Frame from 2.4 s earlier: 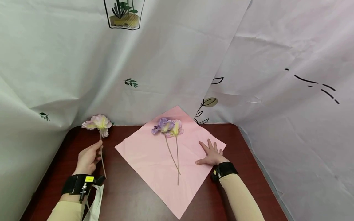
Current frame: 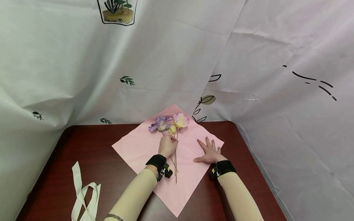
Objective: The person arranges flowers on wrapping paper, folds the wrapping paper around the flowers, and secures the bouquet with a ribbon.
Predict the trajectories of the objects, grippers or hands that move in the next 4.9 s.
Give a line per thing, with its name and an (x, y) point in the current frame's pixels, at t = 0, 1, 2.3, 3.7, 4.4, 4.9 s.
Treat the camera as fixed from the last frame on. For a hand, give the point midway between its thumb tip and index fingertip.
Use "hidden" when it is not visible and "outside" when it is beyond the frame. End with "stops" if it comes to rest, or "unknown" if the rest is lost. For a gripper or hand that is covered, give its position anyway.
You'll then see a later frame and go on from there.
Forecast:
left hand: (178, 142) (178, 142) (159, 185) (152, 180) (146, 179) (148, 178)

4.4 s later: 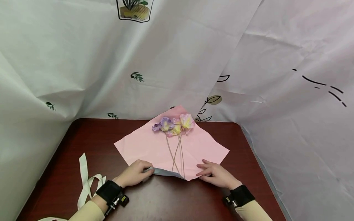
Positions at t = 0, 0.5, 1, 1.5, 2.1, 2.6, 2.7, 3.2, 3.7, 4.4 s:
left hand: (152, 174) (154, 174) (154, 174) (151, 169) (150, 167) (149, 167) (149, 167) (149, 164) (154, 158) (165, 169)
right hand: (200, 179) (194, 176) (192, 176) (199, 177) (202, 175) (203, 176) (203, 175) (200, 170) (199, 169) (196, 159)

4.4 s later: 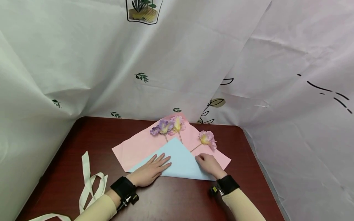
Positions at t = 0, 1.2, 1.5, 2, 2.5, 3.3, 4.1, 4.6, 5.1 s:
pink and yellow flower: (205, 141) (190, 129) (188, 127) (188, 129) (187, 127) (178, 125) stops
right hand: (198, 161) (185, 142) (183, 142) (182, 139) (181, 136) (176, 135) (187, 145) (192, 176) unknown

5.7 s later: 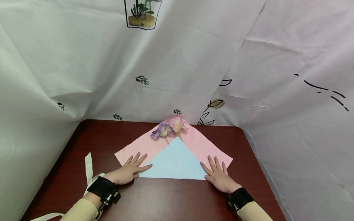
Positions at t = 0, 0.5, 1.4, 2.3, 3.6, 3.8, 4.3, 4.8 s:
pink and blue wrapping paper: (175, 153) (178, 152) (187, 151) (189, 150) stops
left hand: (145, 171) (146, 178) (169, 167) (178, 153) (177, 163) (175, 163) (175, 169) (178, 169)
right hand: (204, 171) (208, 167) (200, 172) (195, 172) stops

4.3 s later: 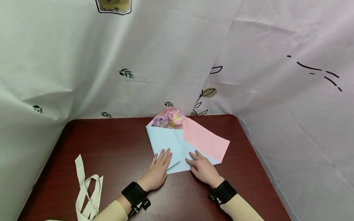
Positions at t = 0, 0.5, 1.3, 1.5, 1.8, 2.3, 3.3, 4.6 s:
right hand: (189, 164) (189, 164) (187, 164) (187, 162) (178, 160) (177, 164) stops

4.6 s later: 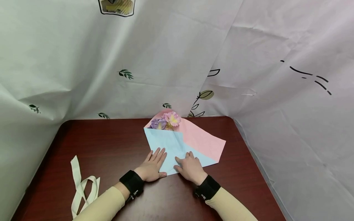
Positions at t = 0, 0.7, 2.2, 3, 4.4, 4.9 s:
left hand: (167, 165) (168, 152) (158, 140) (166, 161) (167, 166) (169, 165)
right hand: (175, 163) (173, 160) (173, 160) (174, 161) (181, 157) (223, 158)

